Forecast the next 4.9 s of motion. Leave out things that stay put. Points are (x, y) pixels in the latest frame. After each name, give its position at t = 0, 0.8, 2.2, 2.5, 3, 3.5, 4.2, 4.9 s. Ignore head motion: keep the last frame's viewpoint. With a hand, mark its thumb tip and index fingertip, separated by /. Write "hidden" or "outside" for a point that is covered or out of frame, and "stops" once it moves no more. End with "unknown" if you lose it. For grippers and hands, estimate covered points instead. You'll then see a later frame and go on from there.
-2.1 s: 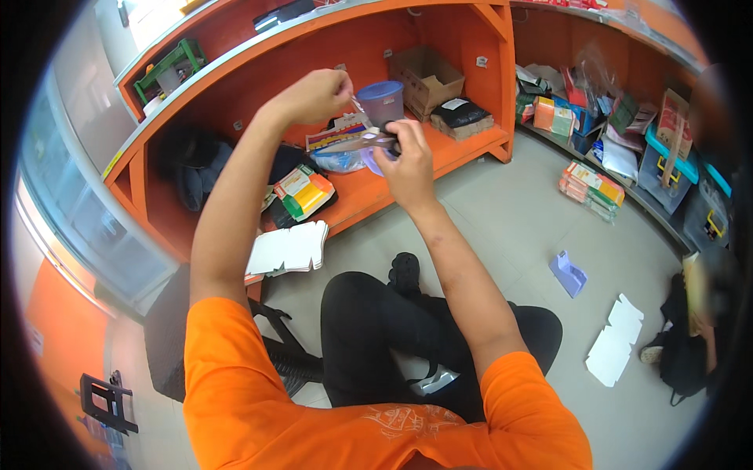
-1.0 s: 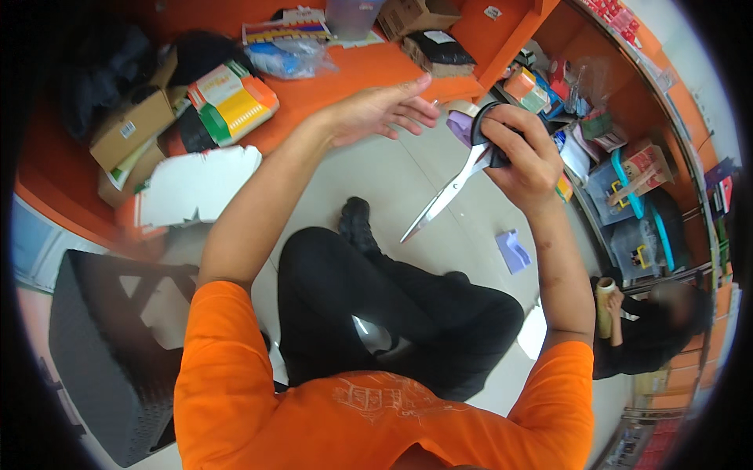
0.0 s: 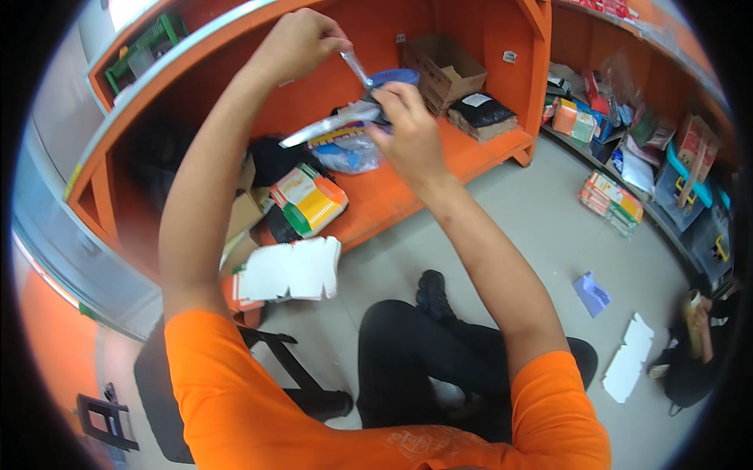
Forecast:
black-handled scissors: (347, 116) (275, 59) (289, 50) (450, 138) (509, 263) (496, 285) (481, 274) hidden
tape roll with purple core: (375, 99) hidden (351, 209) (369, 234) (394, 300) (390, 321) (383, 352) (382, 341)
left hand: (344, 45)/(338, 44) (283, 1)/(274, 0) (331, 105)/(297, 102) (320, 237)/(319, 235) (367, 286)/(364, 291) (369, 326)/(367, 325) (417, 368)/(420, 359) (389, 352)/(387, 346)
right hand: (375, 125)/(377, 97) (299, 59)/(300, 54) (308, 67)/(313, 51) (443, 166)/(440, 162) (502, 275)/(511, 272) (495, 298)/(505, 294) (504, 340)/(511, 337) (509, 326)/(514, 321)

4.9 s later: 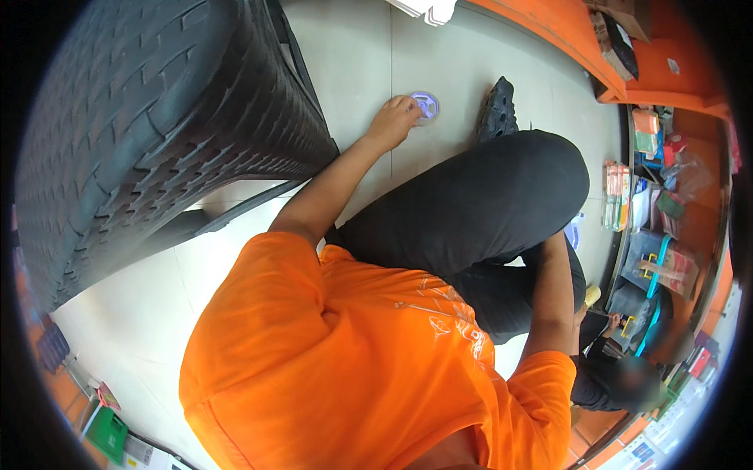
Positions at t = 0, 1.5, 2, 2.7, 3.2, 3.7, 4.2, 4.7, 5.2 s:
black-handled scissors: hidden (638, 191) (611, 149) (627, 164) (637, 174) stops
tape roll with purple core: (422, 107) (606, 207) (602, 175) (574, 158) (563, 141) (653, 48) hidden hidden hidden
left hand: (416, 124)/(419, 115) (604, 169)/(592, 170) (568, 154)/(571, 141) (546, 82)/(541, 75) (606, 85)/(604, 78) unknown
right hand: (525, 192)/(526, 191) (599, 208)/(601, 193) (598, 169)/(597, 166) (574, 136)/(562, 135) (583, 124)/(561, 107) (665, 66)/(651, 43) unknown

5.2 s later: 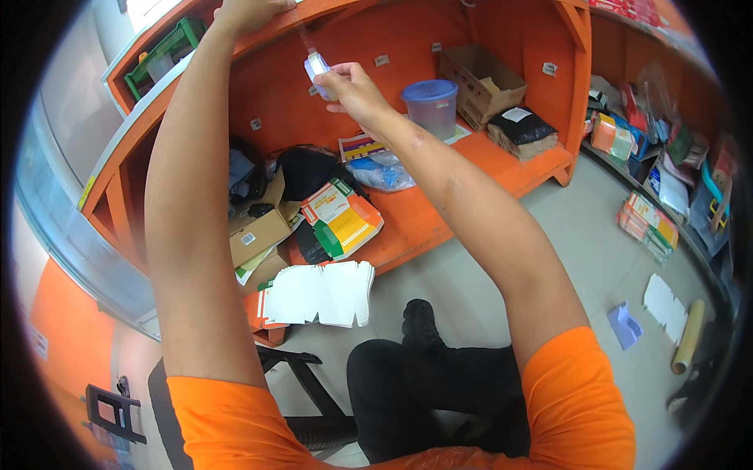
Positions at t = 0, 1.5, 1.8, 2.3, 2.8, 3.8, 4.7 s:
black-handled scissors: (530, 327) (530, 327) (530, 327) (530, 327) (524, 319) (405, 23) (357, 35)
left hand: outside/(270, 6) (318, 66)/(318, 79) (325, 64)/(319, 70) unknown
right hand: (317, 75)/(329, 72) (315, 76)/(330, 69) (355, 78)/(363, 72) (523, 311)/(531, 310) (535, 331)/(537, 317) (416, 36)/(420, 32) (372, 33)/(374, 38)

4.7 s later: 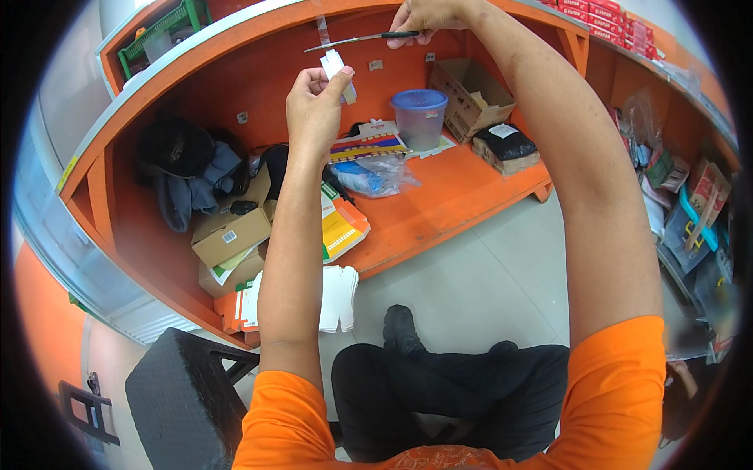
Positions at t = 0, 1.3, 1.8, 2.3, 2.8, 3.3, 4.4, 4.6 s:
black-handled scissors: (369, 38) (464, 192) (460, 193) (444, 148) (422, 78) (377, 31) (367, 40) (370, 39)
tape roll with purple core: (338, 75) (417, 210) (417, 216) (422, 176) (405, 109) (365, 76) (358, 84) (360, 84)
left hand: (347, 68)/(339, 78) (410, 229)/(401, 222) (406, 194)/(402, 193) (414, 142)/(406, 140) (380, 19)/(371, 20) outside outside outside
right hand: (396, 40)/(396, 45) (424, 226)/(439, 210) (424, 234)/(438, 213) (422, 188)/(438, 181) (407, 114)/(422, 111) (366, 49)/(376, 61) (355, 59)/(364, 71) (358, 58)/(366, 71)

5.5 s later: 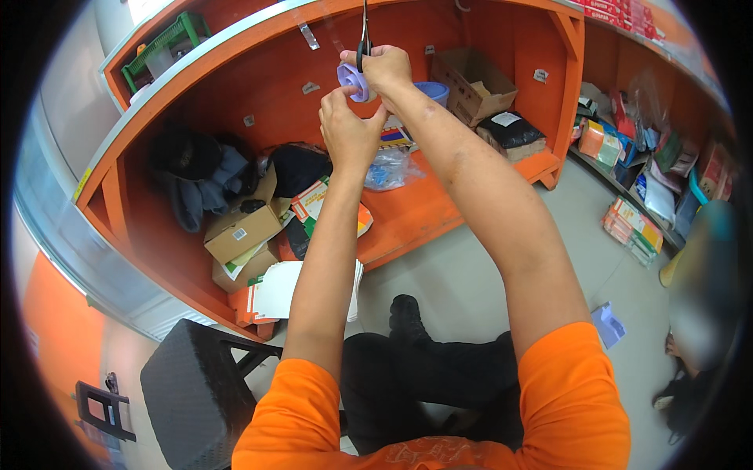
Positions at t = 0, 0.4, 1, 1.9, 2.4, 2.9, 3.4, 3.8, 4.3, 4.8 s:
black-handled scissors: (365, 32) (371, 30) (402, 35) (389, 37) (464, 130) (506, 219) (490, 270) (471, 281) (476, 310) (469, 216)
tape roll with purple core: (353, 82) (351, 84) (357, 82) (362, 87) (412, 155) (438, 214) (437, 236) (446, 251) (461, 320) (448, 247)
left hand: (387, 104)/(353, 92) (375, 95)/(356, 95) (382, 93)/(362, 94) (386, 99)/(367, 101) (436, 182)/(422, 173) (435, 244)/(415, 229) (429, 249)/(414, 231) (435, 265)/(428, 261) (443, 308)/(441, 307) (431, 212)/(423, 210)
right hand: (343, 57)/(358, 64) (353, 52)/(368, 60) (422, 51)/(438, 46) (414, 54)/(435, 40) (429, 171)/(441, 150) (455, 238)/(468, 216) (452, 266)/(460, 250) (459, 277)/(462, 265) (465, 330)/(470, 320) (448, 244)/(462, 242)

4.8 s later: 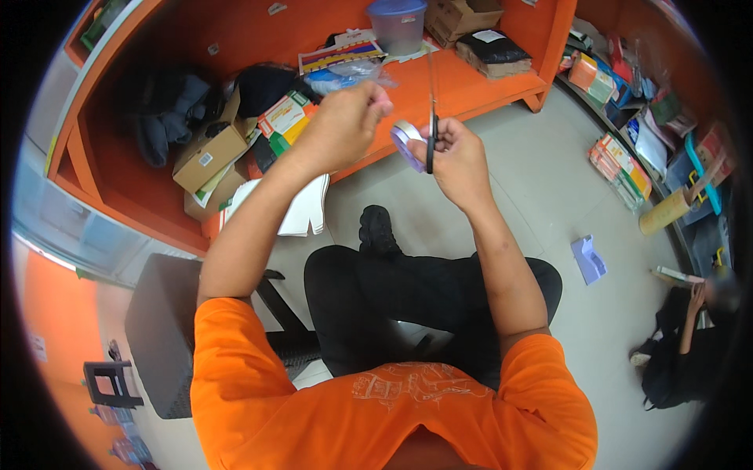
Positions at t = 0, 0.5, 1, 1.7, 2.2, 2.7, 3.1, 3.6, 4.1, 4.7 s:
black-handled scissors: (433, 113) (421, 39) outside outside outside outside (445, 14) (439, 17) (445, 164) (361, 162)
tape roll with purple core: (409, 146) (399, 84) outside outside outside (409, 42) (461, 78) (455, 91) (434, 193) (353, 187)
left hand: (386, 105)/(379, 105) outside outside outside outside (347, 85)/(361, 81) (403, 105)/(450, 114) (416, 124)/(427, 126) (380, 170)/(381, 172) (310, 141)/(309, 142)
right hand: (409, 142)/(426, 142) (393, 71)/(413, 72) outside outside outside (390, 33)/(399, 21) (448, 69)/(456, 49) (444, 80)/(449, 60) (431, 194)/(440, 186) (347, 172)/(355, 177)

